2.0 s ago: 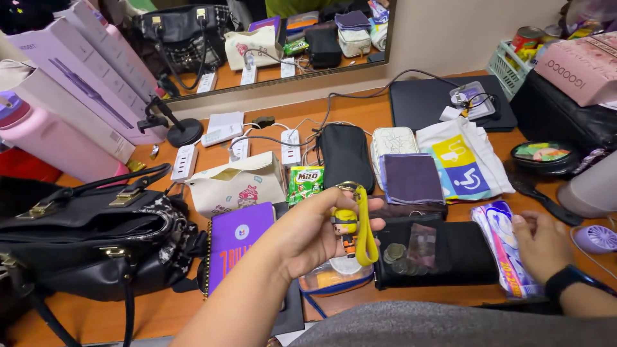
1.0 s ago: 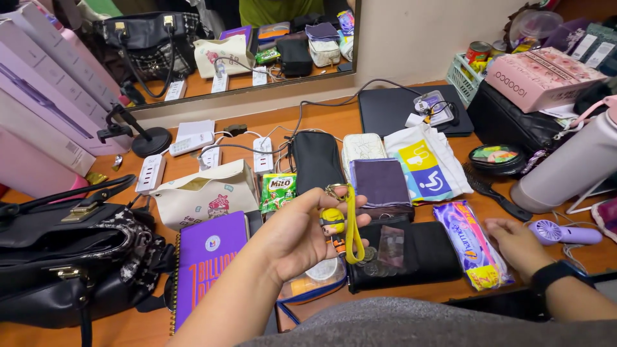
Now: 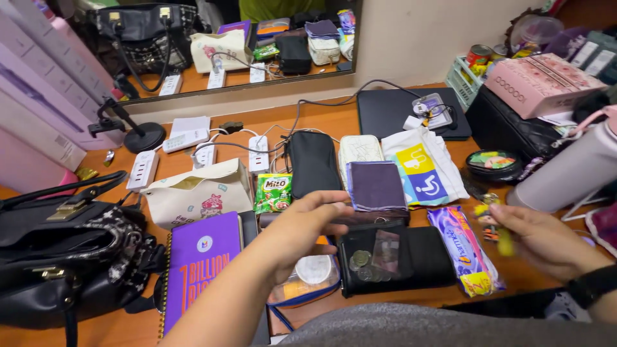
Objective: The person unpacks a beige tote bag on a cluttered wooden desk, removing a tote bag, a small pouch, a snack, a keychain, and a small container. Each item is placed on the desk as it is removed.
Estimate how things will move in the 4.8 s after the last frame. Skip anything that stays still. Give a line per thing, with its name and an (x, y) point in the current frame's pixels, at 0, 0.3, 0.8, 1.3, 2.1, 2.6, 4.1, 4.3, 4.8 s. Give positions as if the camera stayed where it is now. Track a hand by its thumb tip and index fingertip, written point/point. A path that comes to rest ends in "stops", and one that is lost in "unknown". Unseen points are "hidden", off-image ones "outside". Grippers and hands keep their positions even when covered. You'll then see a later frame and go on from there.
cartoon figure keychain with yellow strap: (490, 220) (496, 243) (500, 247) (500, 247) (500, 247) hidden hidden hidden hidden
black hairbrush: (477, 189) (477, 189) (487, 196) (502, 203) (506, 231) hidden hidden hidden hidden
left hand: (341, 208)/(349, 200) (317, 210)/(326, 204) (295, 225)/(302, 217) (281, 236)/(289, 228) (251, 263)/(260, 254) outside outside outside outside
right hand: (496, 212)/(482, 219) (494, 238)/(498, 242) (497, 212)/(512, 207) (500, 210)/(507, 201) (504, 234)/(512, 230) (254, 232)/(265, 219) outside outside outside

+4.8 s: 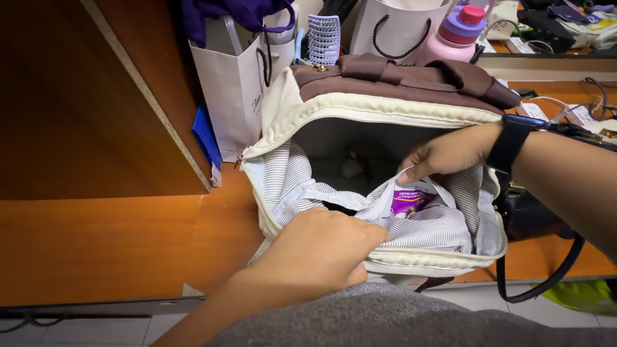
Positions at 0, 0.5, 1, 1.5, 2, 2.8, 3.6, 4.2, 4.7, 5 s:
cream and brown backpack: (376, 173) (374, 179) (360, 183) (364, 187) (352, 176) (380, 200) (480, 179) stops
purple and white sachet: (410, 201) (410, 201) (410, 201) (404, 214) (416, 184) (428, 214) outside outside (608, 153) outside
left hand: (356, 266)/(362, 248) (358, 261)/(366, 244) (351, 262)/(369, 240) (401, 248)/(403, 219) (401, 192)/(391, 181) (419, 211)/(412, 196) outside outside (614, 169)/(600, 163) outside
right hand: (399, 183)/(401, 197) (411, 202)/(400, 193) (408, 219)/(405, 199) (428, 225)/(426, 219) (441, 195)/(431, 175) (462, 213)/(454, 205) outside outside outside outside

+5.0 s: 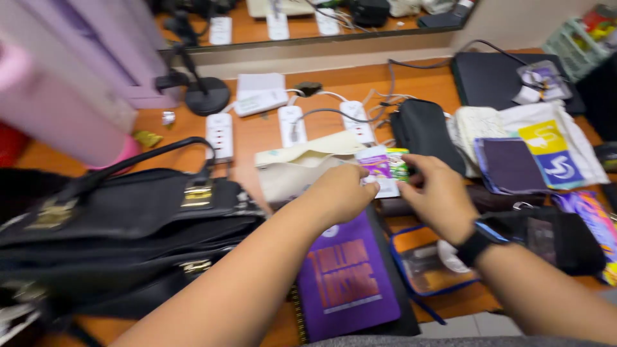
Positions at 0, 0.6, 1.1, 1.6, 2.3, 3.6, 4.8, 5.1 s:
cream and brown backpack: (19, 308) (19, 308) outside outside outside outside stops
purple and white sachet: (377, 171) hidden hidden hidden hidden (425, 153) stops
left hand: (375, 189)/(362, 177) outside outside outside outside unknown
right hand: (401, 186)/(406, 160) outside outside outside outside unknown

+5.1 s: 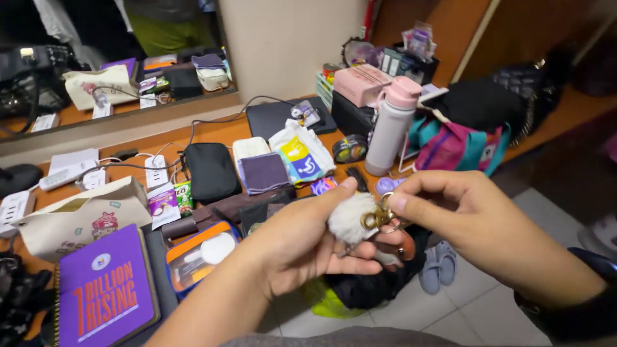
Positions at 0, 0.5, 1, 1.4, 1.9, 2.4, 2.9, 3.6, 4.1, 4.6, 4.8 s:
pom-pom keychain with orange figure and keys: (374, 224) (404, 130) (375, 169) (362, 189) (366, 183) (361, 181) (366, 186) hidden hidden hidden hidden
left hand: (346, 183)/(383, 212) (355, 128)/(371, 130) (340, 186)/(342, 182) (333, 204)/(333, 202) (326, 218)/(323, 214) (339, 219)/(335, 216) (341, 222)/(338, 220) (247, 255)/(243, 242) outside unknown
right hand: (399, 203)/(392, 208) (411, 105)/(397, 116) (373, 152)/(364, 162) (354, 173)/(354, 178) (358, 168)/(363, 170) (349, 167)/(352, 170) (358, 174)/(360, 177) (308, 164)/(301, 164) outside outside outside

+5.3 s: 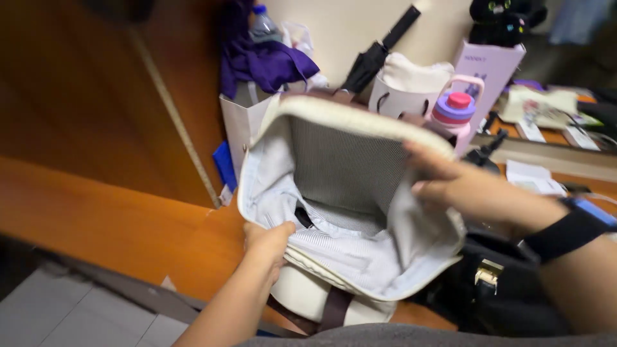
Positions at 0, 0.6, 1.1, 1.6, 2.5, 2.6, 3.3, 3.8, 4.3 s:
cream and brown backpack: (347, 207) (315, 196) (350, 193) (343, 209) (338, 219) (338, 219) (328, 177) (310, 217) (321, 230)
left hand: (292, 226)/(259, 226) (207, 192)/(191, 170) (338, 251)/(331, 222) (345, 322)/(343, 308) (333, 309)/(341, 304) (325, 303)/(338, 292) (303, 107)/(305, 90) (287, 123)/(286, 115) (306, 133)/(310, 125)
right hand: (412, 189)/(402, 150) (423, 172)/(439, 118) (391, 170)/(406, 123) (398, 170)/(403, 126) unknown

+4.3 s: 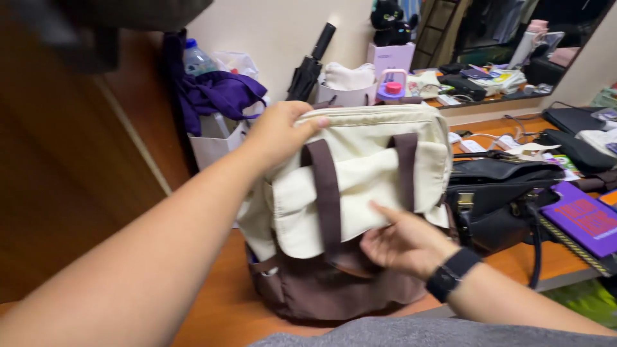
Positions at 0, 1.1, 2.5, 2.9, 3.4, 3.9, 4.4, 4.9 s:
cream and brown backpack: (347, 212) (352, 200) (381, 197) (385, 192) (357, 198) (358, 198) (359, 204) (357, 205)
left hand: (329, 125)/(319, 121) (288, 86)/(292, 117) (311, 101)/(331, 125) (296, 100)/(315, 118) (284, 91)/(285, 107) (337, 194)/(324, 132) (312, 154)/(312, 132) (313, 152)/(312, 135)
right hand: (377, 197)/(372, 204) (384, 270)/(378, 264) (339, 217)/(331, 216) (371, 234)/(364, 231) (337, 235)/(347, 249) (322, 214)/(321, 224) (419, 223)/(429, 240) (364, 244)/(361, 226)

